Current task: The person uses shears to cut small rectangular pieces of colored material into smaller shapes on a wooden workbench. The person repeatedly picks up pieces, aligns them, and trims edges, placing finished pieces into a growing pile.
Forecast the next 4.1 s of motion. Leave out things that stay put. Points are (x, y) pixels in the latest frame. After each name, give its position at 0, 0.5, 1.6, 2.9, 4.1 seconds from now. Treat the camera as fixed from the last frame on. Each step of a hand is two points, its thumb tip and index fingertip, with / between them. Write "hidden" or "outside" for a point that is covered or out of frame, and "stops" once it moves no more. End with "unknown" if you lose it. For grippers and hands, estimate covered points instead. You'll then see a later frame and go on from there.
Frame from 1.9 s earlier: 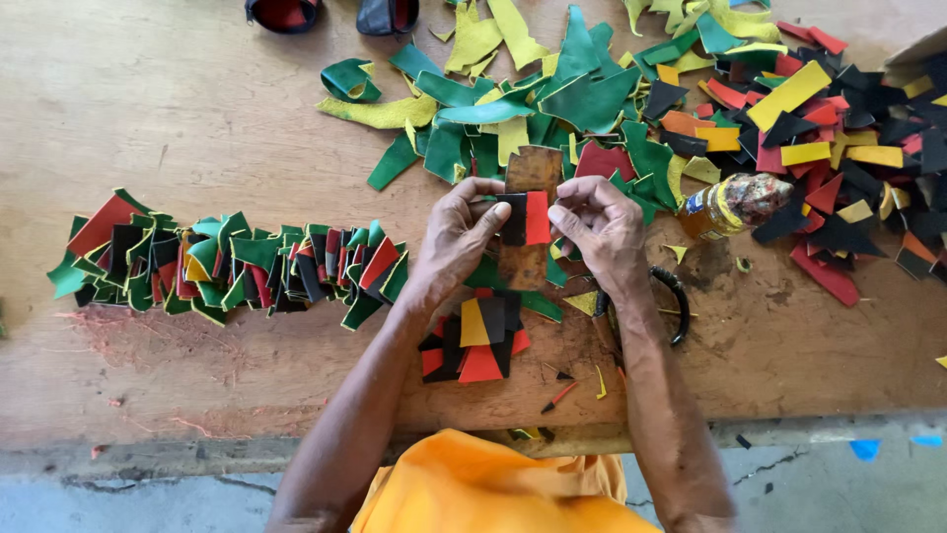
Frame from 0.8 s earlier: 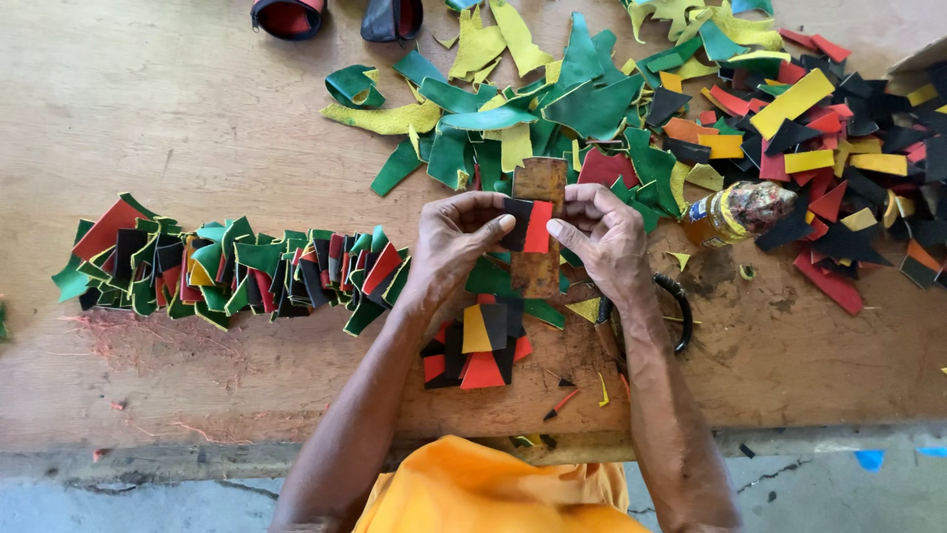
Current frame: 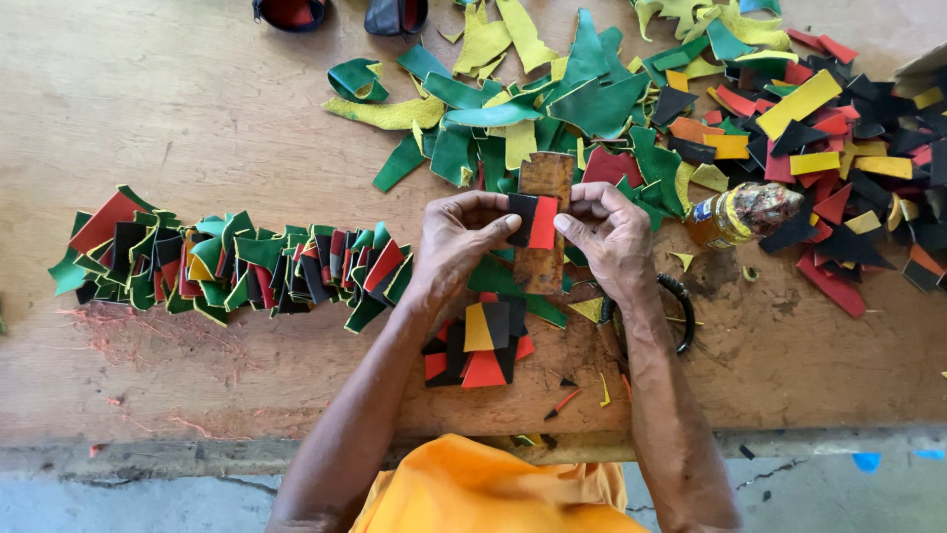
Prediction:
brown rectangular template plate: (543, 224) (544, 222) (513, 198) (458, 181) (498, 188)
black and red leather patch: (533, 221) (533, 221) (504, 203) (458, 178) (490, 190)
left hand: (518, 218)/(516, 206) (518, 219)/(515, 207) (499, 199)/(495, 181) (452, 178)/(446, 161) (489, 188)/(478, 171)
right hand: (557, 220)/(566, 197) (558, 217)/(567, 196) (589, 193)/(588, 182) (595, 262)/(605, 240) (605, 255)/(615, 240)

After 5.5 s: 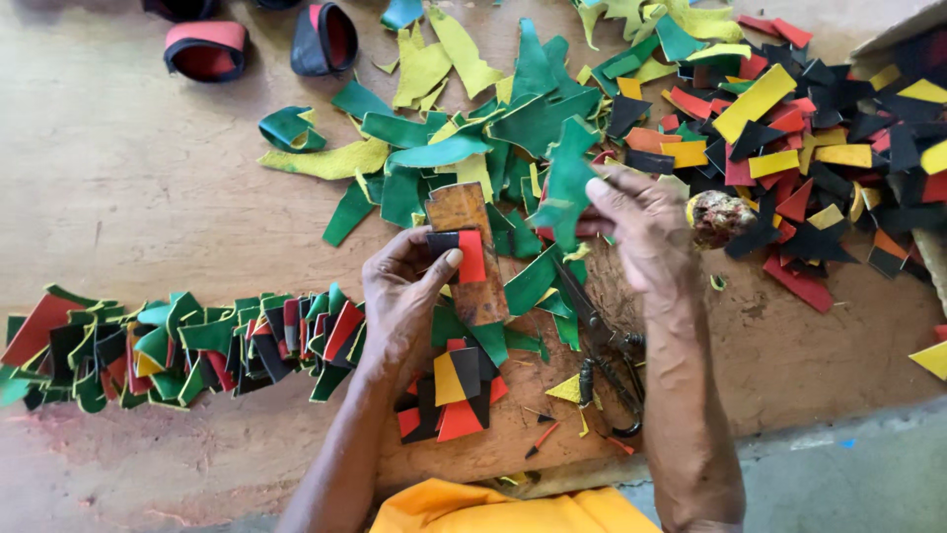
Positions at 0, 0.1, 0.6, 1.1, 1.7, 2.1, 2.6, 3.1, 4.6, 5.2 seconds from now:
curved green leather scrap: (565, 181) (554, 184) (547, 205) (507, 249) (503, 238) (504, 239) (509, 242) (508, 248) (513, 236) (511, 238)
left hand: (458, 253)/(449, 231) (457, 251)/(447, 233) (446, 249)/(441, 235) (454, 253)/(450, 239) (454, 253)/(449, 237) (454, 251)/(449, 236) (448, 250)/(445, 239) (439, 246)/(419, 250) (437, 248)/(430, 253) (445, 239)/(428, 247)
right hand: (598, 192)/(583, 173) (583, 190)/(568, 175) (561, 226)/(572, 197) (524, 249)/(535, 213) (516, 236)/(529, 202) (515, 237)/(530, 205) (523, 241)/(532, 197) (525, 248)/(523, 219) (517, 239)/(522, 213) (515, 238)/(520, 209)

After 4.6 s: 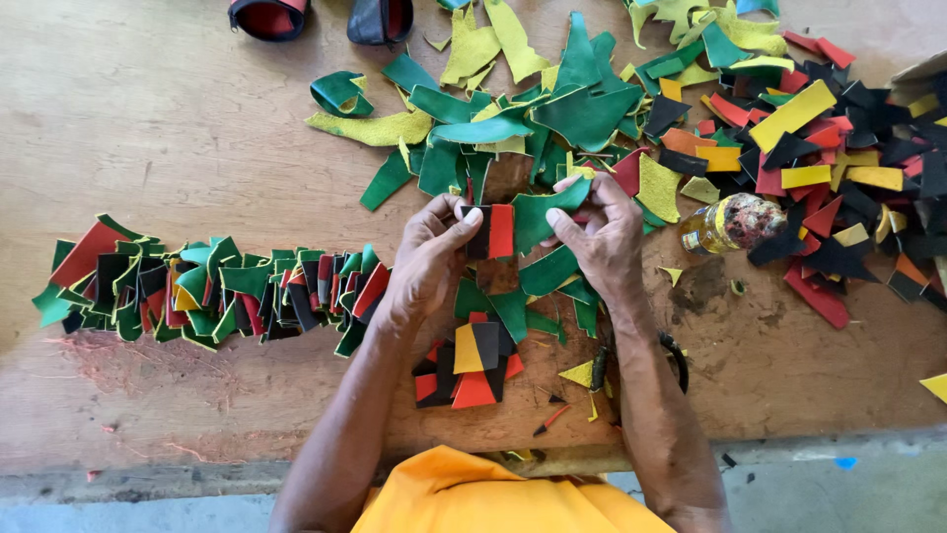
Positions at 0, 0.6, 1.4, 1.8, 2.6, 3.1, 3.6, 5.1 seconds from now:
brown rectangular template plate: (502, 225) (511, 225) (509, 223) (501, 228) (490, 233) (489, 233) (493, 233) (499, 266)
large black-handled shears: (614, 338) (614, 338) (614, 338) (614, 338) (614, 338) (614, 338) (614, 338) (685, 346)
left hand: (473, 214)/(464, 218) (482, 205)/(464, 212) (490, 215)/(467, 203) (491, 218)/(470, 209) (498, 222)/(473, 213) (497, 219)/(472, 212) (498, 220)/(475, 215) (535, 235)/(537, 213)
right hand: (551, 214)/(560, 189) (549, 213)/(557, 185) (539, 218)/(558, 183) (541, 219)/(559, 180) (537, 219)/(554, 182) (537, 218)/(553, 182) (538, 219)/(552, 183) (638, 388)/(658, 370)

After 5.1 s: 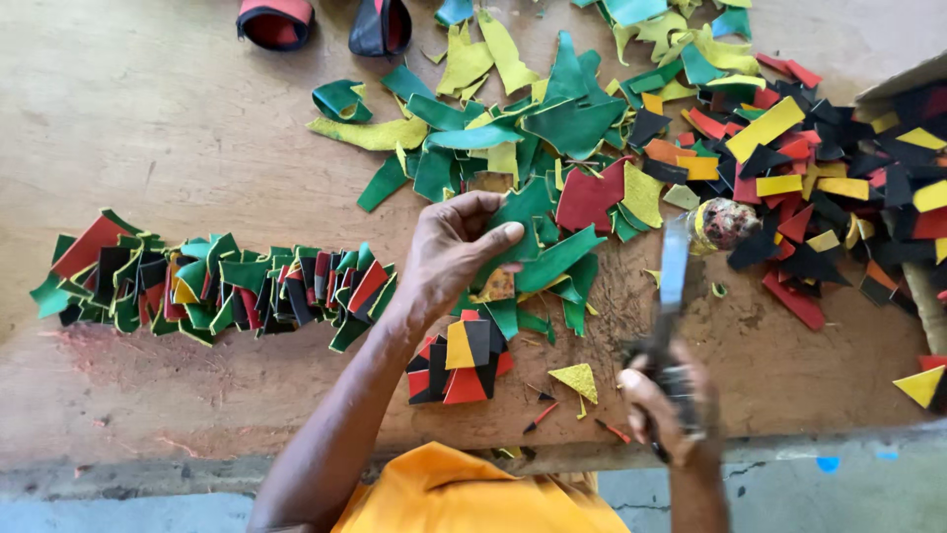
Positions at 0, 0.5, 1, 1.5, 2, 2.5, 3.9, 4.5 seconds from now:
curved green leather scrap: (516, 219) (523, 208) (522, 206) (520, 211) (529, 214) (529, 213) (528, 215) (544, 230)
large black-handled shears: (661, 338) (553, 314) (552, 311) (544, 315) (552, 317) (552, 315) (549, 314) (562, 298)
left hand: (518, 226)/(520, 207) (526, 223)/(523, 198) (525, 223)/(521, 197) (522, 227)/(518, 200) (526, 232)/(523, 192) (527, 230)/(525, 193) (527, 233)/(524, 191) (546, 245)/(545, 196)
right hand: (619, 380)/(637, 363) (531, 362)/(538, 334) (529, 354)/(536, 336) (526, 344)/(532, 340) (523, 355)/(528, 318) (519, 354)/(528, 319) (527, 338)/(529, 337) (530, 325)/(534, 315)

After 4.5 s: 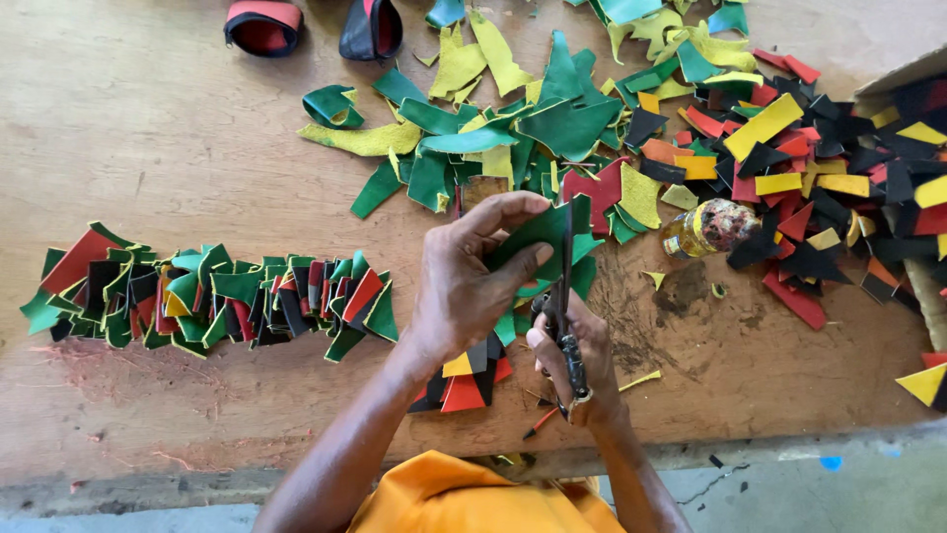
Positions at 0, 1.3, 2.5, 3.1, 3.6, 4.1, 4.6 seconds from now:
curved green leather scrap: (545, 237) (571, 264) (542, 223) (540, 215) (543, 215) (537, 218) (537, 225)
large black-handled shears: (564, 303) (636, 281) stops
left hand: (547, 253)/(545, 202) (544, 259)/(520, 243) (480, 223)/(482, 210) (481, 220)/(460, 225) (485, 228)/(462, 231) (486, 236)/(480, 206) (491, 234)/(492, 217)
right hand: (531, 331)/(535, 321) (575, 329)/(586, 267) (531, 227)/(535, 209) (530, 220)/(537, 202) (532, 223)/(538, 203) (526, 226)/(531, 203) (524, 232)/(531, 210)

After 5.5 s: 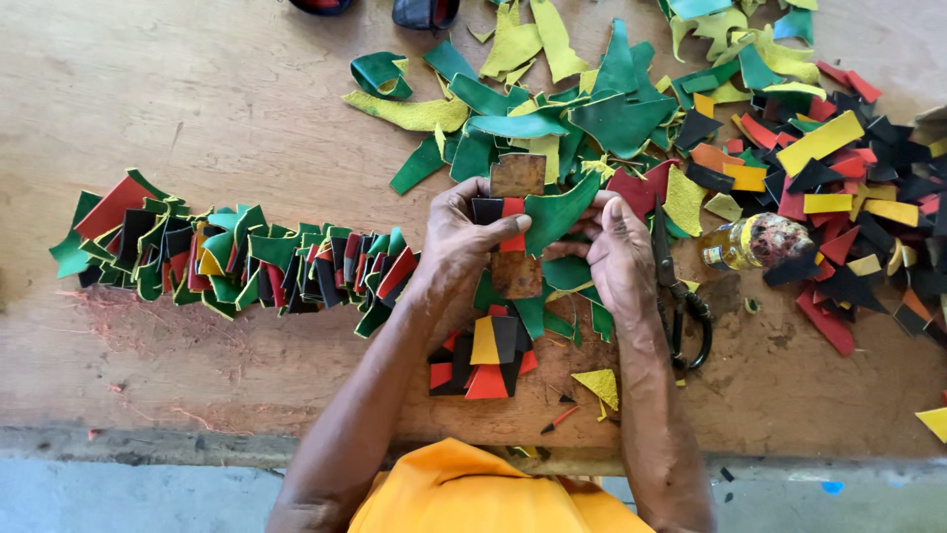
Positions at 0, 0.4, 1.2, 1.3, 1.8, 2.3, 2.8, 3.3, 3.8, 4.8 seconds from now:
brown rectangular template plate: (516, 227) (516, 229) (511, 226) (512, 224) (515, 222) (539, 231) (542, 230) stops
black and red leather patch: (500, 221) (500, 223) (495, 220) (494, 220) (497, 217) (519, 224) (520, 222) stops
curved green leather scrap: (558, 213) (558, 216) (550, 211) (550, 210) (559, 205) (589, 215) stops
large black-handled shears: (669, 284) (669, 284) (669, 284) (664, 291) (664, 327) (595, 309) stops
left hand: (528, 221)/(510, 203) (530, 222)/(513, 202) (523, 219)/(521, 191) (521, 218)/(519, 191) (525, 216)/(526, 183) (558, 222)/(557, 180) (556, 222)/(556, 185) stops
right hand: (618, 204)/(574, 198) (620, 200)/(573, 199) (653, 344)/(685, 319) (658, 341)/(682, 322) (632, 370)/(636, 349) (568, 348)/(572, 324) (566, 346)/(570, 323) stops

